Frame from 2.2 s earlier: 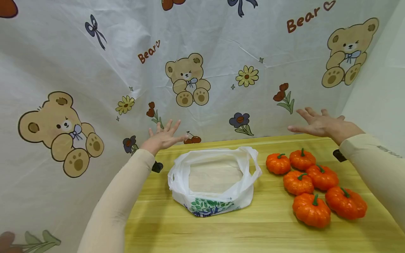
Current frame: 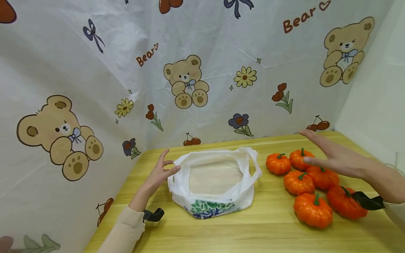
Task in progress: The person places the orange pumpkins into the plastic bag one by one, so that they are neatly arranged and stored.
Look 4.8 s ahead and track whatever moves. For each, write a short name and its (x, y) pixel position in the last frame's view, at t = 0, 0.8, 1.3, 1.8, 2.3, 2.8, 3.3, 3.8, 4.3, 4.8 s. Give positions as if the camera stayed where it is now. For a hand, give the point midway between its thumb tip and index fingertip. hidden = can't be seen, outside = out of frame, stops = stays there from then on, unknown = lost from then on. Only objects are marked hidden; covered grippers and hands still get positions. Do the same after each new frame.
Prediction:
small orange pumpkin: (346, 202) (346, 202) (346, 202) (346, 202) (349, 205) (349, 204) (345, 191) (311, 167) (284, 165) (262, 161)
left hand: (176, 158) (178, 173) (179, 175) (181, 176) (182, 179) (182, 180) (181, 179) (181, 177) (180, 173) (181, 173)
right hand: (306, 145) (331, 165) (338, 176) (344, 190) (347, 197) (349, 197) (346, 184) (314, 163) (287, 160) (263, 157)

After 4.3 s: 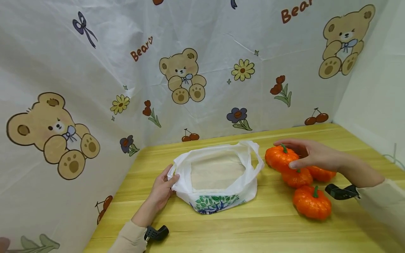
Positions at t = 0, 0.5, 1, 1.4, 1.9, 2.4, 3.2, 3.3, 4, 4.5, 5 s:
small orange pumpkin: (283, 159) (261, 155) (242, 151) (227, 150) (211, 153) (205, 158) (200, 163) (200, 163) (197, 165) stops
right hand: (286, 155) (262, 152) (242, 148) (226, 147) (210, 150) (204, 156) (198, 161) (198, 161) (197, 162) (198, 161) (199, 157)

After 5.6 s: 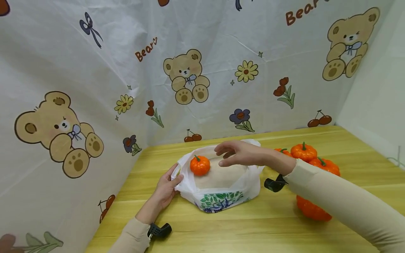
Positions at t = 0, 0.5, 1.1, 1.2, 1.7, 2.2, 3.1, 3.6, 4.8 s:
small orange pumpkin: (313, 208) (313, 208) (313, 208) (313, 208) (313, 208) (313, 208) (320, 206) (308, 198) (274, 165)
right hand: (219, 158) (247, 163) (272, 169) (276, 172) (303, 180) (316, 193) (318, 206) (305, 197) (272, 162)

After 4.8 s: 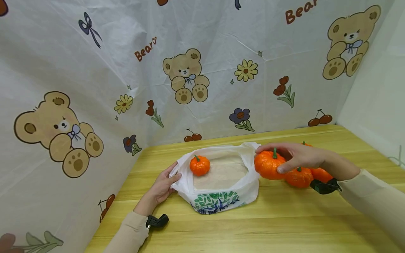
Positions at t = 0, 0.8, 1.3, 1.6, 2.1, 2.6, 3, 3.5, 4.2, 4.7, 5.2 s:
small orange pumpkin: (270, 164) (241, 154) (223, 154) (219, 158) (219, 160) stops
right hand: (270, 162) (239, 150) (222, 153) (218, 157) (218, 159) (219, 159) (219, 159) (220, 160) (223, 157) (228, 157) (239, 164)

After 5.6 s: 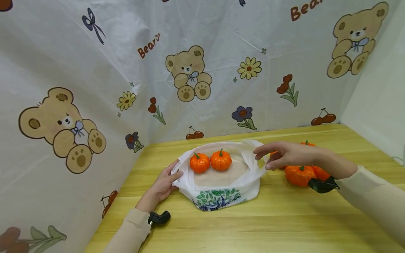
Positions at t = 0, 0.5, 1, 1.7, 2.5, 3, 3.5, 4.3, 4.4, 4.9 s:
small orange pumpkin: (322, 173) (322, 173) (322, 173) (322, 173) (327, 172) (330, 173) (334, 165) (306, 153) (303, 153) (287, 152)
right hand: (263, 162) (288, 159) (317, 152) (339, 154) (332, 165) (332, 167) (336, 161) (313, 148) (311, 147) (293, 146)

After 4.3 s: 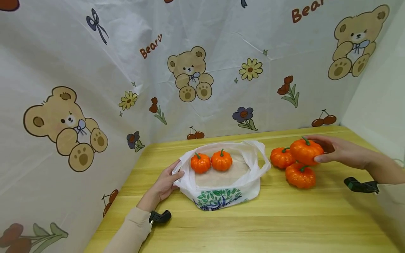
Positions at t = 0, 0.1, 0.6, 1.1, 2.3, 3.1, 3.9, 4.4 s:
small orange pumpkin: (307, 152) (304, 151) (288, 150) (264, 148) (235, 151) (240, 153) (241, 157) (242, 157)
right hand: (314, 149) (311, 148) (294, 146) (268, 146) (238, 149) (243, 152) (245, 155) (246, 155)

